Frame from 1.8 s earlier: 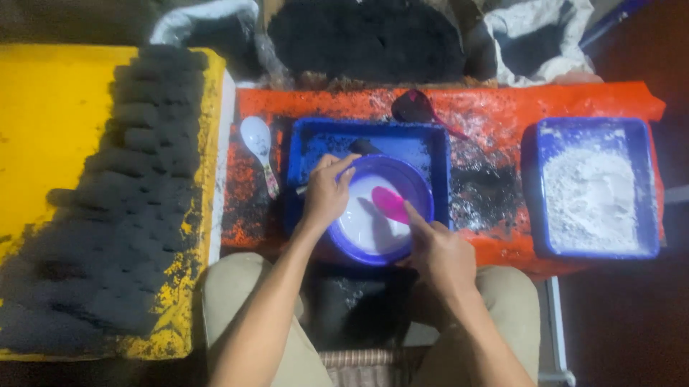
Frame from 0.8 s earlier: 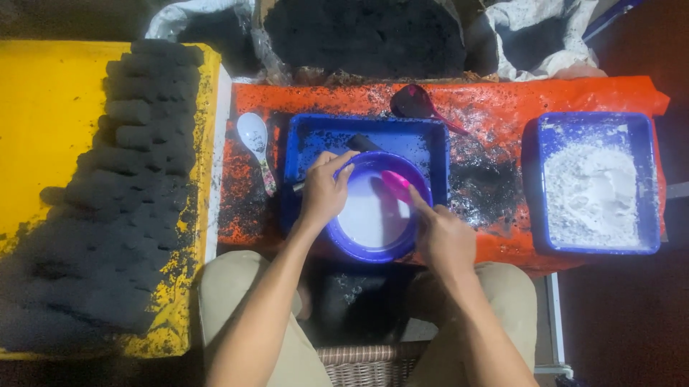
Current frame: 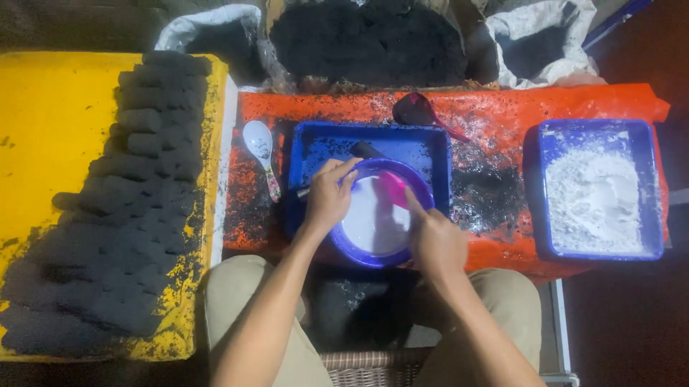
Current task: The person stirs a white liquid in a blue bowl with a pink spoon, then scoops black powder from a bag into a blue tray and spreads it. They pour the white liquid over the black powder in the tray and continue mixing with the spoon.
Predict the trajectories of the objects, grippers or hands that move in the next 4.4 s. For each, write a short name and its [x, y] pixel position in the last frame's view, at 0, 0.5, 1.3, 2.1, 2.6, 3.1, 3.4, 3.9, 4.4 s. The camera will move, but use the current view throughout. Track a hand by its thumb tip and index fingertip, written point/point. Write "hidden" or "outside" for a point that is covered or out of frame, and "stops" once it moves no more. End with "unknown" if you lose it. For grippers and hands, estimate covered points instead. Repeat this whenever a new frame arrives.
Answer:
clean pink spoon: [401, 196] [410, 225] [414, 221] [415, 220] [371, 239] [388, 196] [378, 244] [385, 201] [414, 212]
right hand: [417, 220]/[405, 195] [429, 253]/[417, 220] [431, 247]/[420, 215] [435, 245]/[425, 219] [398, 260]/[378, 238] [404, 225]/[392, 207] [411, 265]/[380, 228] [403, 226]/[399, 214] [436, 247]/[420, 220]

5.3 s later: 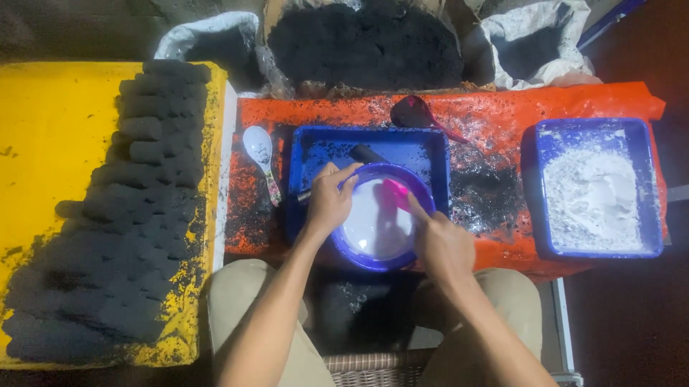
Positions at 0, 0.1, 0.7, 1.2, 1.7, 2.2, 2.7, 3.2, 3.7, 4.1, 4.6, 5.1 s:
clean pink spoon: [405, 199] [386, 199] [408, 201] [396, 242] [374, 216] [413, 199] [384, 247] [374, 209] [413, 209] [367, 241] [392, 198] [409, 229]
right hand: [420, 228]/[412, 218] [406, 224]/[390, 199] [428, 233]/[414, 209] [428, 254]/[402, 228] [395, 236]/[379, 217] [431, 232]/[418, 205] [411, 264]/[387, 236] [391, 235]/[383, 220] [431, 239]/[420, 212] [398, 262]/[374, 230] [408, 227]/[397, 197] [430, 259]/[415, 229]

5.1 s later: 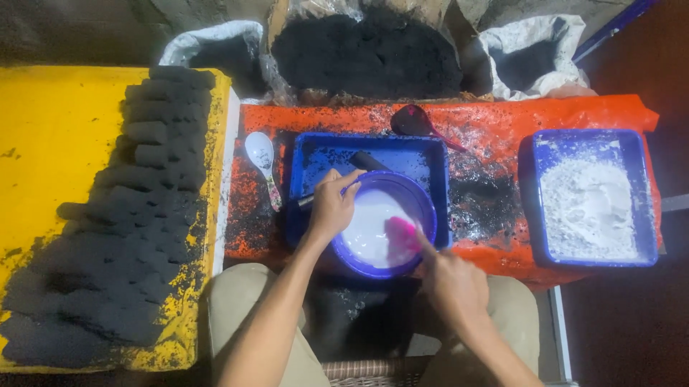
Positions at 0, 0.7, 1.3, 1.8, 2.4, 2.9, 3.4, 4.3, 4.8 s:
round blue bowl: [382, 224] [382, 223] [383, 222] [380, 224] [382, 224] [381, 222] [380, 214] [479, 183] [498, 196]
clean pink spoon: [409, 235] [399, 247] [366, 243] [405, 204] [406, 220] [421, 221] [423, 211] [526, 195] [542, 210]
left hand: [357, 186]/[363, 172] [356, 185]/[365, 169] [356, 185]/[363, 172] [357, 185]/[364, 172] [357, 187]/[363, 173] [357, 185]/[362, 172] [349, 181]/[352, 169] [357, 178]/[361, 176] [355, 196]/[354, 190]
right hand: [430, 266]/[414, 236] [426, 263]/[404, 233] [388, 269]/[379, 261] [417, 232]/[410, 206] [426, 253]/[416, 239] [430, 240]/[436, 210] [420, 230]/[422, 223] [516, 219]/[512, 225] [529, 232]/[529, 240]

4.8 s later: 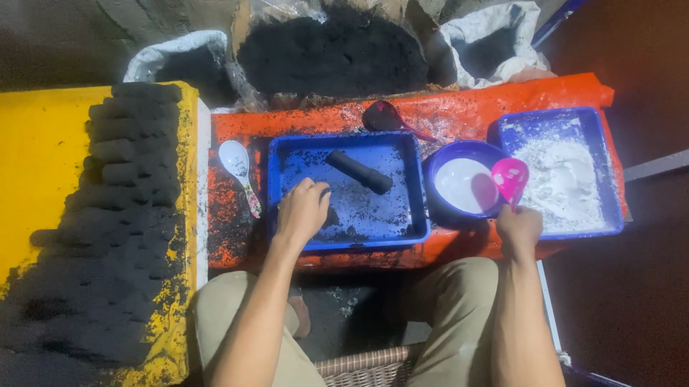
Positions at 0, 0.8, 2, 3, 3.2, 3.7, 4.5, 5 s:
clean pink spoon: [511, 190] [485, 205] [463, 182] stops
pink scoop coated in black powder: [390, 118] [390, 118] [388, 109] [419, 39] [405, 33] [378, 43] [305, 51] [297, 48]
left hand: [328, 194]/[327, 189] [316, 200]/[314, 193] [295, 193]/[296, 196] [298, 184]/[299, 193] [297, 183]/[297, 188] [296, 183]/[296, 186] [298, 188]/[297, 185] [299, 188]/[298, 186]
right hand: [499, 213]/[501, 220] [496, 210]/[501, 211] [419, 127]/[418, 122] [443, 47]/[444, 47] [430, 49]/[433, 50] [409, 49]/[409, 56] [330, 62]/[328, 62] [326, 55]/[326, 60]

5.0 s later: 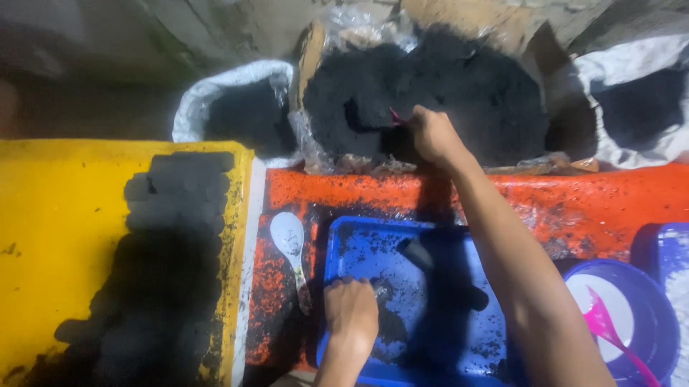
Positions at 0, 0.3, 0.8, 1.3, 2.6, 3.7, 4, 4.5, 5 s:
pink scoop coated in black powder: [382, 114] [429, 146] [451, 323] [464, 324] [457, 146] [401, 98] [380, 107] [404, 94] [349, 110]
short metal tube: [379, 288] [374, 285] [366, 280] [368, 281] [386, 251] stops
left hand: [361, 302]/[360, 296] [357, 305]/[363, 304] [356, 313]/[354, 309] [358, 316]/[354, 310] [401, 303]/[390, 274] [408, 293]/[399, 283] stops
right hand: [420, 123]/[419, 130] [471, 170]/[472, 169] [506, 360]/[498, 362] [512, 382]/[507, 372] [490, 162]/[488, 152] [419, 106]/[413, 105] [397, 113]/[393, 112] [429, 102]/[421, 105] [385, 123]/[376, 114]

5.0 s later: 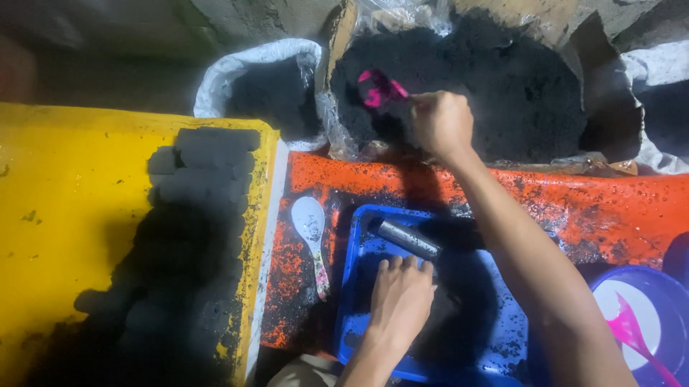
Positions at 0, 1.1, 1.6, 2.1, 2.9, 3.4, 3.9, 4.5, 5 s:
pink scoop coated in black powder: [383, 90] [392, 118] [465, 221] [495, 334] [635, 129] [519, 79] [424, 105] [389, 109] [435, 123]
left hand: [435, 285]/[424, 271] [430, 285]/[422, 270] [389, 278]/[388, 267] [404, 294]/[399, 279] [423, 291]/[416, 276] [422, 286]/[416, 273] [427, 287]/[419, 275] [425, 288]/[421, 278] [415, 284]/[412, 275]
right hand: [420, 106]/[410, 97] [410, 122]/[404, 126] [520, 244]/[507, 238] [546, 386]/[531, 365] [671, 159]/[664, 150] [552, 102]/[537, 98] [455, 114]/[441, 111] [406, 116]/[402, 116] [463, 137]/[457, 132]

